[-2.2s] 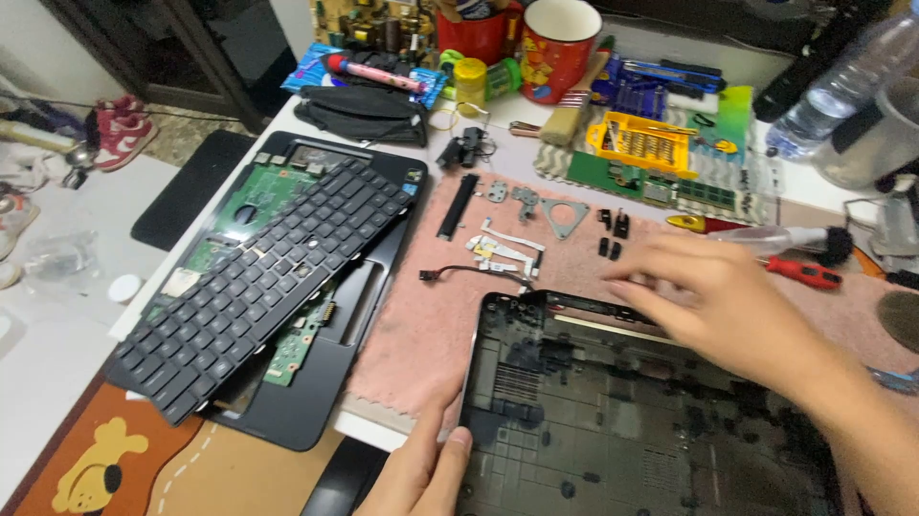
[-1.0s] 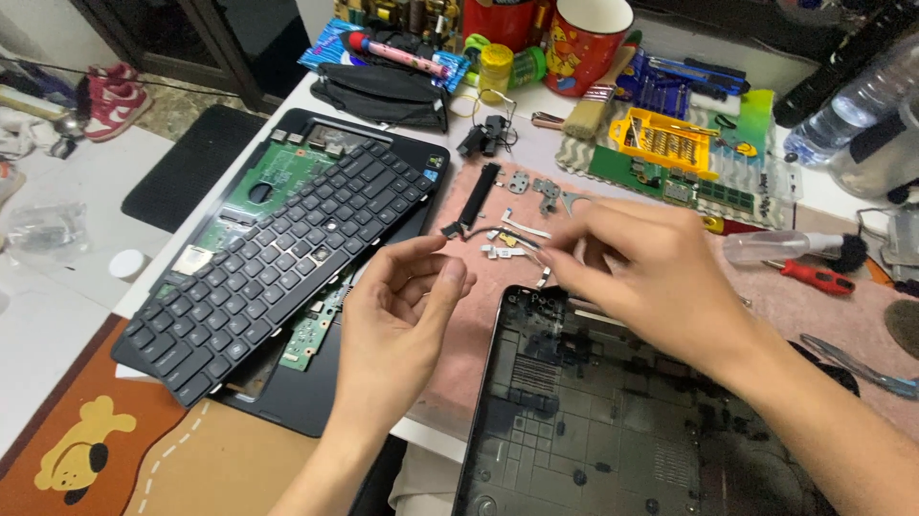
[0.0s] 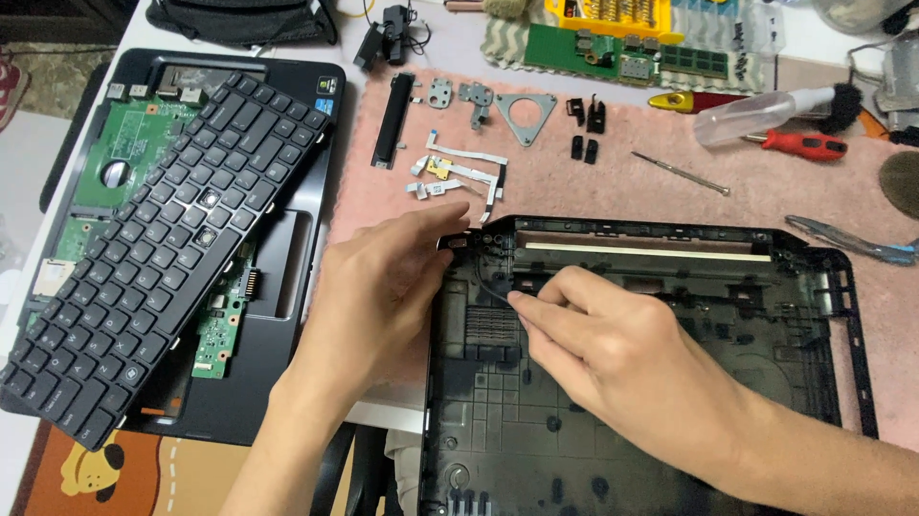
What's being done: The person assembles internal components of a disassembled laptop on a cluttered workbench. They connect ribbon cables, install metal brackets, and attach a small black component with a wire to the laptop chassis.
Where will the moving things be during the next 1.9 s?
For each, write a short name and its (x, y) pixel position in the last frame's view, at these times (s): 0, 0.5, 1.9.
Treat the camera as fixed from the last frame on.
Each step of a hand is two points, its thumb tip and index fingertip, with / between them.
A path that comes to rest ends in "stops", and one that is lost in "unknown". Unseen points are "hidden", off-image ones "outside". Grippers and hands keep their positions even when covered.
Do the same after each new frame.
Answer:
left hand: (440, 262)/(465, 211) (449, 244)/(455, 217) (479, 253)/(471, 245)
right hand: (526, 332)/(507, 299) (522, 324)/(510, 295) (505, 325)/(489, 298)

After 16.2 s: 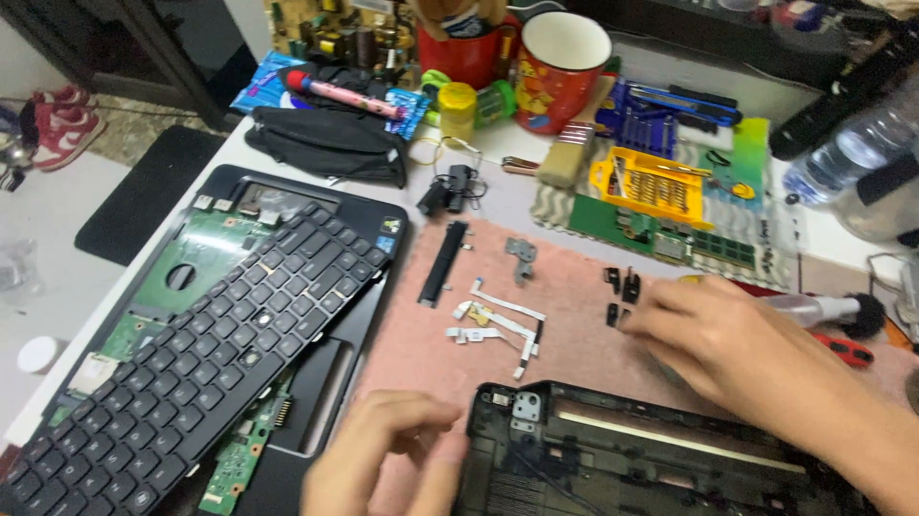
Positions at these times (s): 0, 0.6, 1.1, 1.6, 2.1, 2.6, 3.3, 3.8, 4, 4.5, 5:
metal hinge bracket with arm: (521, 258) (592, 286) outside outside outside (872, 495) (851, 480) (847, 482) (855, 479) (869, 483) (839, 475)
left hand: (451, 437)/(457, 419) (484, 425)/(487, 414) outside/(847, 491) outside outside outside/(872, 468) (861, 498)/(885, 465) (855, 515)/(836, 490) (851, 515)/(839, 496) (834, 515)/(822, 488) (815, 494)/(791, 479)
right hand: (637, 347)/(623, 334) (629, 324)/(607, 304) outside outside outside outside/(917, 499) (896, 494)/(897, 484) outside/(890, 485) (916, 504)/(881, 482) (915, 479)/(883, 456) (809, 222)/(795, 218)

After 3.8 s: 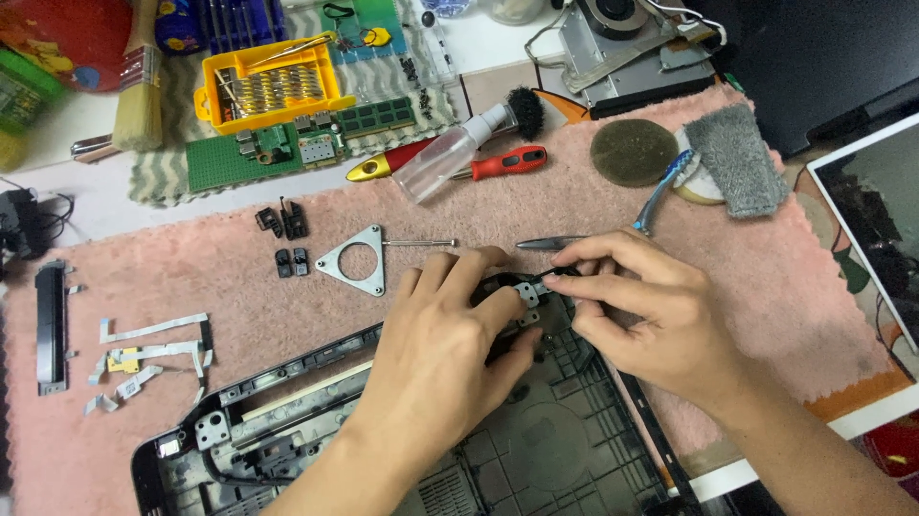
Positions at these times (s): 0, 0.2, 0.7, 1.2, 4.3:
left hand: (531, 330)/(510, 317) (525, 334)/(507, 324) (521, 339)/(504, 320) (517, 321)/(502, 318) (496, 265)/(500, 278)
right hand: (584, 283)/(546, 283) (583, 282)/(546, 282) (563, 264)/(534, 259) (395, 41)/(390, 43) outside

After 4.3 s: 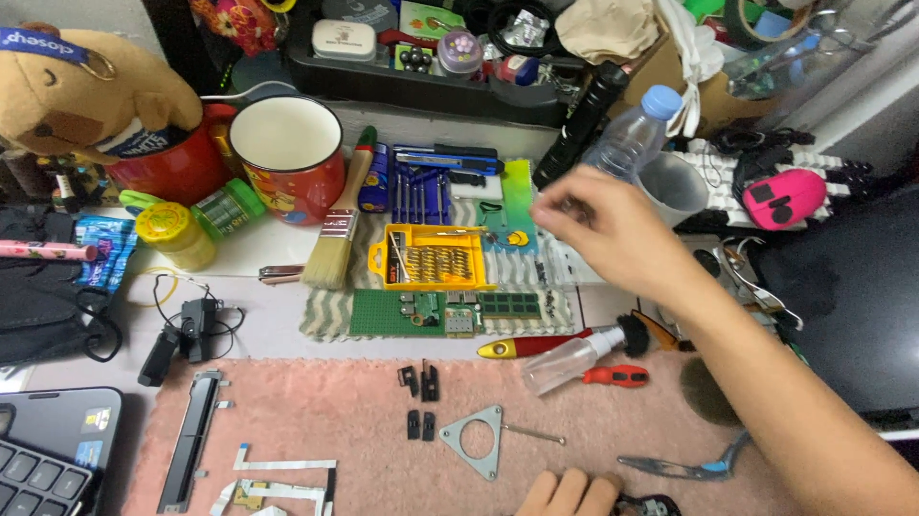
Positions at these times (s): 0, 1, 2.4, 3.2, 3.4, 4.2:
left hand: (623, 486)/(615, 494) outside outside/(636, 505) outside outside outside
right hand: (537, 214)/(533, 213) outside outside outside outside outside

